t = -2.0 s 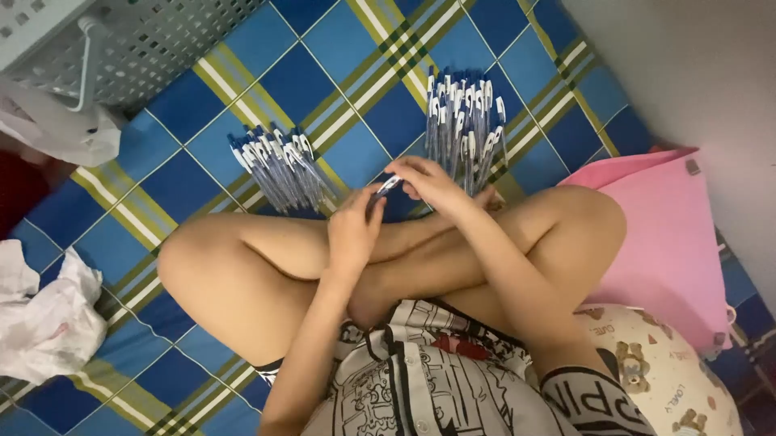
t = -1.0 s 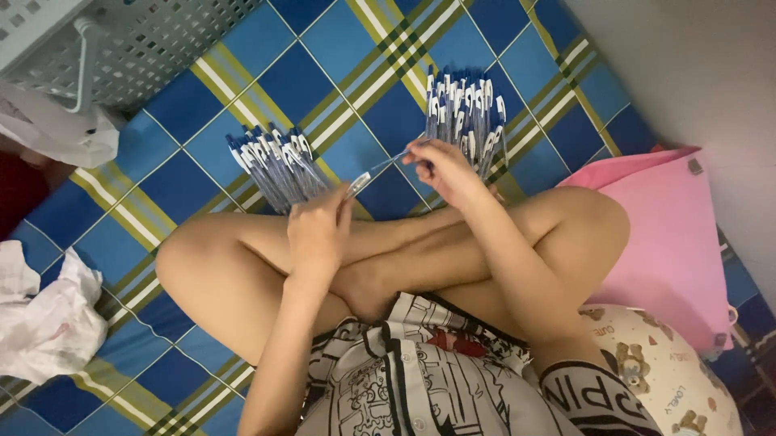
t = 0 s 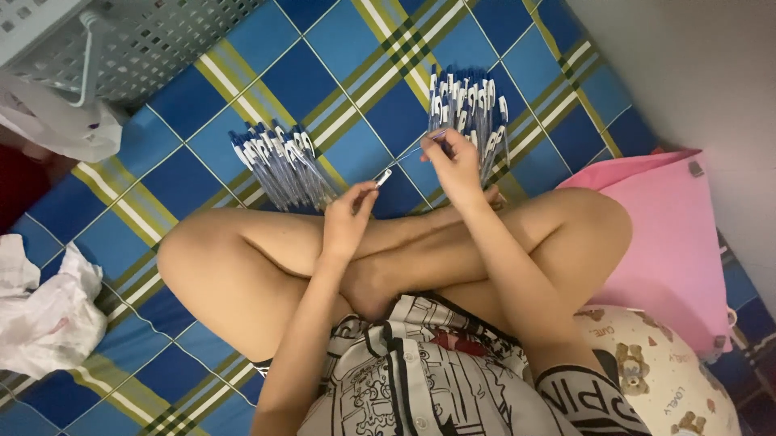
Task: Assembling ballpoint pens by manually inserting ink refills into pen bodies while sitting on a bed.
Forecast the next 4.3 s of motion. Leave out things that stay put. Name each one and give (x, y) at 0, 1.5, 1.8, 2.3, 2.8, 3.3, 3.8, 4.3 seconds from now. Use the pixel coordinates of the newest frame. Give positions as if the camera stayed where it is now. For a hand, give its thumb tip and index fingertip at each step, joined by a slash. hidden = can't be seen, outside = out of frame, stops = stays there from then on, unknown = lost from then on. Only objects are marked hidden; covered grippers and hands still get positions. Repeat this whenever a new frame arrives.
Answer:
clear pen with white clip: (370, 190) (377, 196) (378, 198) (288, 170) hidden hidden hidden hidden
clear pen with white clip: hidden hidden hidden (470, 162) (424, 173) (389, 183) (378, 180) (373, 171)
left hand: (372, 189)/(378, 184) (382, 198)/(384, 190) (384, 203)/(384, 192) (303, 168)/(278, 150) (383, 181)/(371, 161) (388, 193)/(391, 168) (385, 185)/(386, 174) (368, 165)/(365, 174)
right hand: (423, 138)/(422, 142) (401, 162)/(415, 190) (387, 182)/(412, 199) (469, 144)/(481, 139) (438, 143)/(436, 133) (406, 148)/(402, 150) (418, 163)/(404, 160) (394, 168)/(386, 171)

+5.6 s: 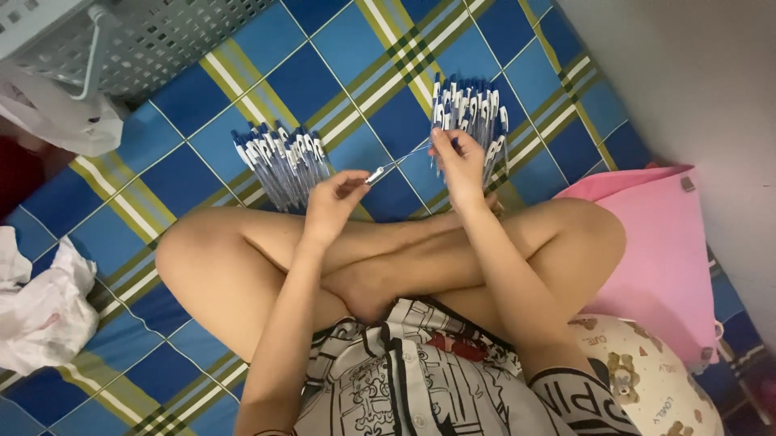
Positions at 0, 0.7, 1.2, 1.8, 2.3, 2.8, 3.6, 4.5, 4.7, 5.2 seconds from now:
clear pen with white clip: (364, 183) (374, 192) (383, 189) (376, 192) (302, 166) hidden hidden hidden hidden hidden
clear pen with white clip: hidden hidden hidden hidden (468, 175) (464, 176) (388, 188) (369, 165) (348, 163) (345, 185)
thin blue ink refill: hidden hidden hidden hidden hidden hidden hidden (416, 190) (392, 159) (410, 152)
left hand: (368, 188)/(369, 175) (377, 197)/(379, 183) (385, 195)/(387, 181) (380, 194)/(385, 186) (313, 161)/(295, 146) (352, 168)/(345, 149) (391, 195)/(397, 182) (364, 162)/(371, 161) (348, 169)/(353, 158) (351, 170)/(352, 156)
right hand: (435, 128)/(432, 141) (407, 152)/(398, 145) (403, 153)/(394, 144) (397, 162)/(410, 199) (465, 157)/(472, 156) (467, 141)/(475, 138) (411, 147)/(412, 149) (402, 167)/(393, 169) (412, 156)/(409, 152) (427, 136)/(422, 151)

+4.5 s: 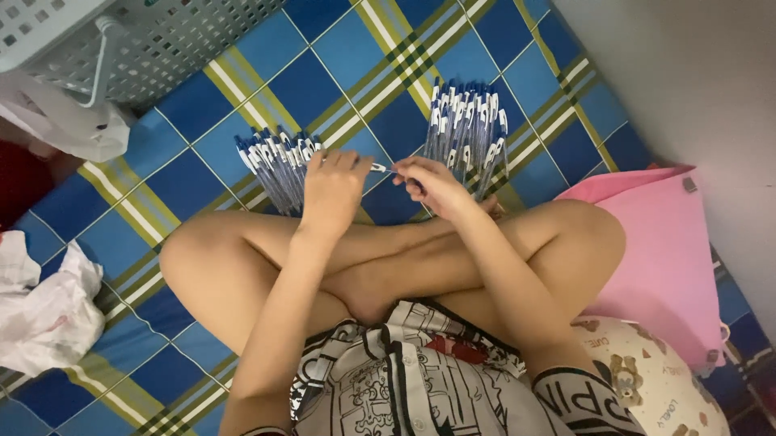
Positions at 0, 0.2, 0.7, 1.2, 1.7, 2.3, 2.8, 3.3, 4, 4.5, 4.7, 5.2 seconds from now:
clear pen with white clip: (369, 167) (347, 165) (345, 186) (357, 182) (363, 187) (372, 189) (369, 192) (323, 175) hidden hidden hidden hidden
clear pen with white clip: hidden hidden hidden hidden hidden hidden hidden (450, 184) (389, 193) (378, 187) (377, 178) (379, 164)
thin blue ink refill: (416, 191) (391, 161) (409, 154) (404, 157) hidden hidden hidden hidden hidden hidden hidden hidden
thin blue ink refill: hidden hidden hidden hidden hidden hidden hidden hidden hidden (417, 154) (413, 159) (416, 188)
left hand: (363, 164)/(371, 163) (347, 171)/(353, 160) (351, 172)/(352, 159) (364, 186)/(364, 171) (369, 186)/(371, 177) (374, 191)/(378, 180) (373, 192)/(381, 184) (325, 170)/(320, 153) (395, 200)/(394, 173) (380, 194)/(390, 182) (379, 181)/(386, 171) (370, 162)/(378, 161)
right hand: (402, 169)/(392, 171) (411, 158)/(408, 154) (426, 138)/(421, 153) (421, 136)/(420, 150) (420, 147)/(403, 144) (398, 159)/(390, 156) (393, 167)/(404, 194) (440, 157)/(456, 156) (404, 167)/(400, 171) (454, 130)/(434, 136) (429, 153)/(415, 157) (405, 166)/(395, 170)

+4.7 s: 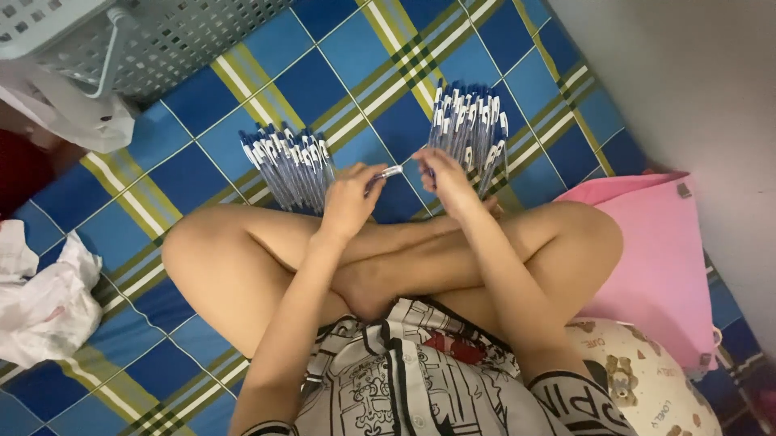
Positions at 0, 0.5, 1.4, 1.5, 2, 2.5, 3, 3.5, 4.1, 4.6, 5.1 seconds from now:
clear pen with white clip: (378, 177) (381, 163) (359, 180) (360, 181) (366, 186) (371, 189) (373, 194) (298, 171) hidden hidden hidden
clear pen with white clip: hidden hidden hidden hidden hidden hidden hidden hidden (387, 197) (388, 198) (379, 184)
thin blue ink refill: (413, 159) (417, 187) (409, 155) (409, 155) hidden hidden hidden hidden hidden hidden hidden
left hand: (380, 179)/(387, 170) (372, 161)/(380, 160) (364, 182)/(367, 171) (364, 183)/(368, 170) (369, 187)/(374, 177) (376, 193)/(381, 181) (374, 196)/(383, 189) (309, 162)/(287, 145) (392, 192)/(385, 180) (394, 194)/(394, 184) (391, 186)/(394, 176)
right hand: (429, 153)/(416, 157) (406, 165)/(396, 169) (430, 139)/(429, 156) (428, 139)/(424, 153) (421, 156)/(399, 157) (402, 159)/(392, 155) (384, 179)/(399, 203) (464, 170)/(478, 163) (384, 206)/(389, 174) (396, 163)/(394, 158) (436, 149)/(427, 147)

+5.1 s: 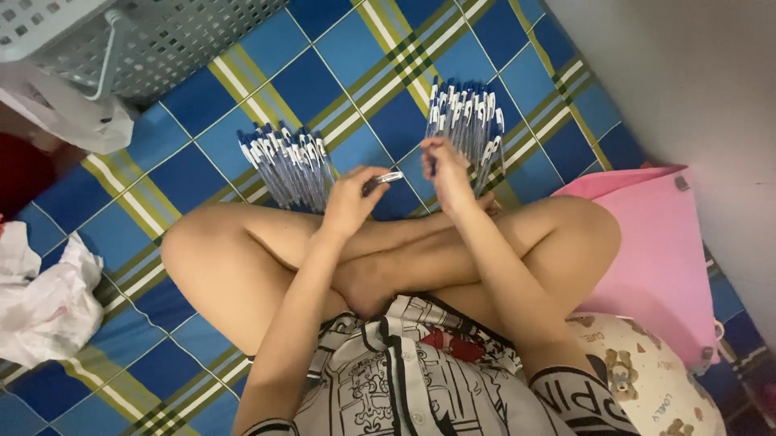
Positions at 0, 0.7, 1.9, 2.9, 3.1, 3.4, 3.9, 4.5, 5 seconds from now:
clear pen with white clip: (376, 182) (359, 161) (360, 182) (368, 187) (369, 188) (368, 190) (297, 169) hidden hidden
clear pen with white clip: hidden hidden hidden hidden hidden hidden hidden (474, 176) (402, 187)
thin blue ink refill: (430, 165) (393, 168) (405, 157) hidden hidden hidden hidden hidden hidden
left hand: (388, 184)/(390, 174) (354, 157)/(355, 165) (371, 185)/(369, 172) (375, 191)/(375, 178) (377, 193)/(376, 180) (376, 196)/(377, 183) (302, 157)/(293, 153) (315, 158)/(292, 132) (403, 199)/(397, 169)
right hand: (432, 147)/(423, 145) (402, 171)/(395, 163) (419, 142)/(420, 158) (398, 161)/(390, 158) (395, 164)/(387, 162) (387, 176)/(393, 192) (484, 153)/(494, 155) (481, 166)/(506, 140) (411, 167)/(419, 158)

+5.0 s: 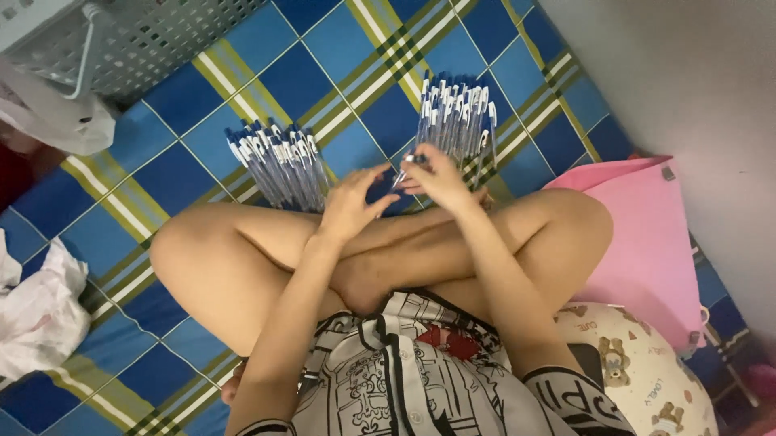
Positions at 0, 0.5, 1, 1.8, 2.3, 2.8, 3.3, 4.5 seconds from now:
clear pen with white clip: (395, 184) (381, 182) (374, 172) (380, 162) (386, 157) (367, 149) (350, 174) (373, 182)
thin blue ink refill: hidden (416, 154) (413, 163) (410, 179) (411, 179) (403, 148) (411, 142) hidden
left hand: (397, 197)/(390, 167) (382, 185)/(391, 175) (381, 173)/(382, 163) (381, 154)/(383, 158) (380, 150)/(382, 154) (369, 154)/(369, 144) (350, 166)/(353, 152) (379, 187)/(379, 177)
right hand: (403, 164)/(411, 154) (421, 134)/(417, 138) (392, 152)/(390, 161) (395, 147)/(388, 167) (399, 153)/(391, 163) (417, 146)/(412, 140) (431, 127)/(431, 137) (402, 144)/(390, 141)

